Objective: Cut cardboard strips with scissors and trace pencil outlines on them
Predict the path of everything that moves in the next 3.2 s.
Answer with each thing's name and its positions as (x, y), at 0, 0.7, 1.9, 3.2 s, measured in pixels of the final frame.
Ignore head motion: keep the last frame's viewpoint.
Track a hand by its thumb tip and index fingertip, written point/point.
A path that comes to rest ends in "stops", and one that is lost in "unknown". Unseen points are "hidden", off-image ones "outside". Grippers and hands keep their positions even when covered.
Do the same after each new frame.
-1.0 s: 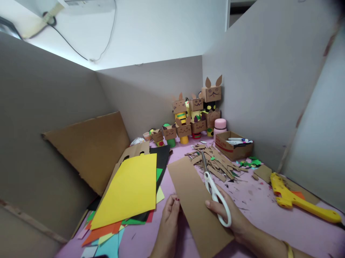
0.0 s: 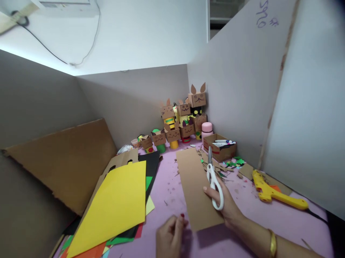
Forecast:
rectangular brown cardboard piece: (196, 188) (197, 181) (174, 177) (188, 185)
white-handled scissors: (212, 178) (216, 175) (202, 182) (207, 177)
left hand: (183, 216)/(187, 230) (195, 224)/(191, 204) (182, 197)/(175, 187) unknown
right hand: (203, 186)/(205, 173) (204, 185)/(207, 170) (197, 196)/(196, 178) (201, 186)/(199, 172)

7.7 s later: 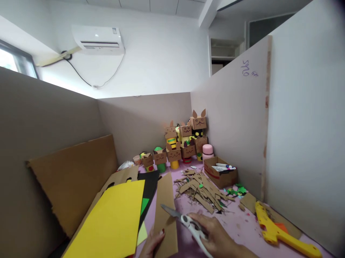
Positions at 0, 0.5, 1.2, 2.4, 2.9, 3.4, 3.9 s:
rectangular brown cardboard piece: (165, 214) (173, 217) (156, 206) (137, 204) (136, 205) (137, 202) (137, 201)
white-handled scissors: (187, 223) (205, 209) (201, 225) (188, 248) (189, 246) (191, 249) (190, 249)
left hand: (165, 228)/(164, 219) (169, 237)/(168, 217) (165, 222)/(154, 208) (150, 218)/(139, 209) (158, 221)/(150, 211) (157, 222)/(153, 216) (157, 222)/(154, 216)
right hand: (197, 235)/(186, 217) (198, 210)/(198, 198) (192, 233)/(189, 213) outside/(181, 256) outside/(181, 251) outside/(182, 249) outside/(182, 251)

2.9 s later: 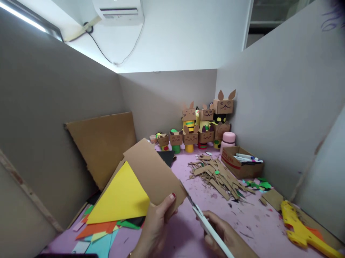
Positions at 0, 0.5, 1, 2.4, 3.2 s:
right hand: (206, 240)/(194, 222) (202, 246)/(194, 221) (203, 249)/(195, 222) (207, 247)/(193, 222) (203, 245)/(192, 223)

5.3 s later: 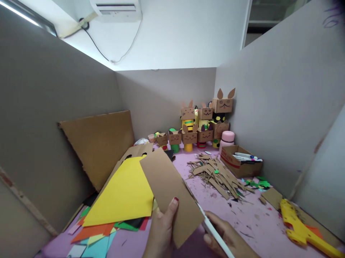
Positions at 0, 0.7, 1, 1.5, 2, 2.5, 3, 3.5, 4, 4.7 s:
rectangular brown cardboard piece: (170, 194) (167, 199) (168, 200) (169, 200) (168, 200) (174, 203) (175, 203) (175, 204) (176, 207) (182, 208)
white-handled scissors: hidden (207, 224) (207, 225) (208, 225) (208, 224) (211, 225) (212, 226) (212, 225) (213, 227) (212, 225)
left hand: (178, 198)/(176, 193) (172, 194)/(171, 191) (173, 194)/(172, 192) (173, 194)/(171, 191) (173, 195)/(171, 191) (178, 198)/(175, 192) (179, 199)/(177, 196) (180, 199)/(175, 193) (171, 194)/(170, 190) (178, 198)/(176, 194)

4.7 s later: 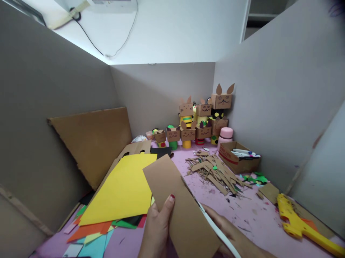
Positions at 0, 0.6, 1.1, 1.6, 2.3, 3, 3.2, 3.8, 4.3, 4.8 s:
rectangular brown cardboard piece: (180, 206) (180, 205) (186, 208) (185, 212) (185, 215) (188, 216) (188, 216) (185, 217) (186, 218) (189, 219)
left hand: (176, 195)/(174, 191) (176, 195)/(175, 192) (182, 201)/(179, 193) (173, 195)/(173, 190) (177, 197)/(174, 192) (181, 201)/(179, 194) (182, 201)/(178, 194) (177, 198)/(168, 190) (177, 197)/(170, 189) (185, 202)/(181, 197)
right hand: (204, 245)/(190, 199) (206, 241)/(189, 199) (210, 231)/(197, 197) unknown

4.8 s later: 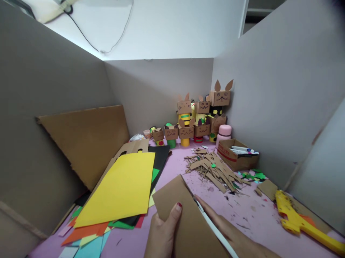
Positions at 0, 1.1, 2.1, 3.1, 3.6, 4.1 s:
white-handled scissors: (210, 223) (208, 218) (206, 220) (207, 216) stops
left hand: (183, 202)/(179, 197) (183, 205)/(183, 199) (172, 196)/(165, 189) (180, 202)/(180, 200) (181, 201)/(180, 198) (184, 205)/(183, 199)
right hand: (205, 238)/(195, 194) (206, 237)/(195, 195) (203, 243)/(185, 205) (205, 234)/(188, 202) stops

